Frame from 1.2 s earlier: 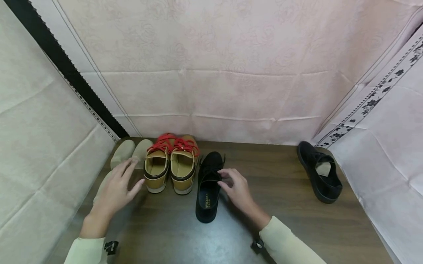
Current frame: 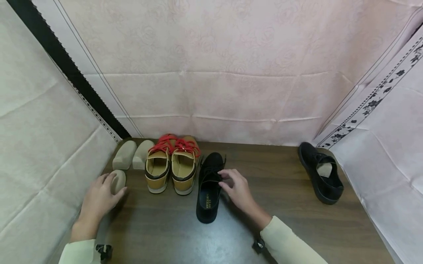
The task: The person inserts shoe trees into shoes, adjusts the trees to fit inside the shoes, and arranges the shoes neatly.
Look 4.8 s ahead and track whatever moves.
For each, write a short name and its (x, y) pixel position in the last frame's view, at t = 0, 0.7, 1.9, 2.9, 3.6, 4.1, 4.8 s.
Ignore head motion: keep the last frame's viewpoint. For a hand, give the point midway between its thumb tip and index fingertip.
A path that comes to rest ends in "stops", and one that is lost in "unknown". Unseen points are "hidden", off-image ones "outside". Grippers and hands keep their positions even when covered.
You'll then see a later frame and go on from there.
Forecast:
beige shoe tree: (117, 183) (115, 184) (114, 185) (114, 178) (119, 171) (124, 166) (134, 164)
left hand: (118, 182) (115, 187) (113, 189) (112, 183) (116, 176) (120, 171) (133, 170)

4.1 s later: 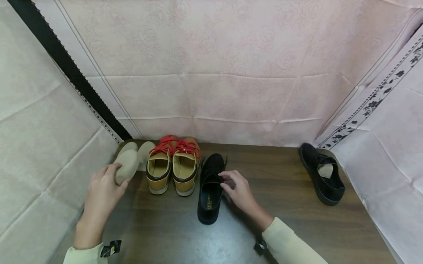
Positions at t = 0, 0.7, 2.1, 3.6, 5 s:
beige shoe tree: (126, 166) (140, 164) (171, 169) (193, 190) (208, 195)
left hand: (122, 172) (135, 171) (166, 174) (188, 192) (203, 195)

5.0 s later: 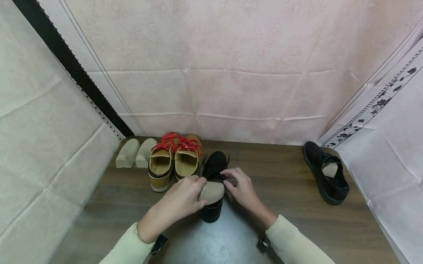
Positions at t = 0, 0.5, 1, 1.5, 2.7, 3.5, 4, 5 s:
beige shoe tree: (211, 194) (216, 192) (216, 193) (215, 195) (217, 189) (217, 188) stops
left hand: (205, 193) (210, 193) (217, 194) (215, 194) (217, 186) (217, 184) (217, 180) (215, 179)

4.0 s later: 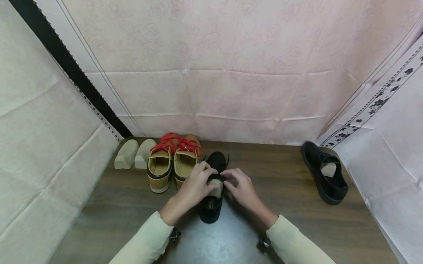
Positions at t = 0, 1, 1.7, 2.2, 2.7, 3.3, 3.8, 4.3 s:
left hand: (216, 180) (214, 179) (214, 178) (214, 178) (211, 177) (204, 171) (200, 172) (197, 176)
right hand: (221, 178) (221, 179) (221, 179) (221, 179) (221, 179) (215, 197) (211, 209) (211, 212)

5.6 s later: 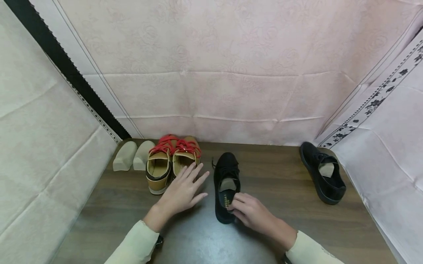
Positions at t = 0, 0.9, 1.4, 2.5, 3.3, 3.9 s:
beige shoe tree: (227, 184) (243, 182) (253, 179) (270, 175) (284, 172) (293, 168)
black lace-up shoe: (227, 187) (242, 184) (251, 182) (268, 178) (282, 175) (291, 171)
left hand: (206, 183) (215, 183) (221, 182) (232, 184) (240, 184) unknown
right hand: (229, 212) (245, 208) (255, 205) (272, 198) (285, 192) (296, 190)

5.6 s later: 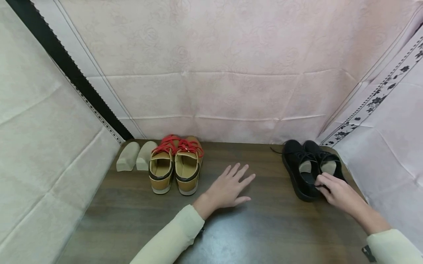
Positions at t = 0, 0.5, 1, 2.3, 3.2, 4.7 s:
right hand: (316, 188) (316, 189) (307, 186) (270, 178) (252, 180) (232, 183)

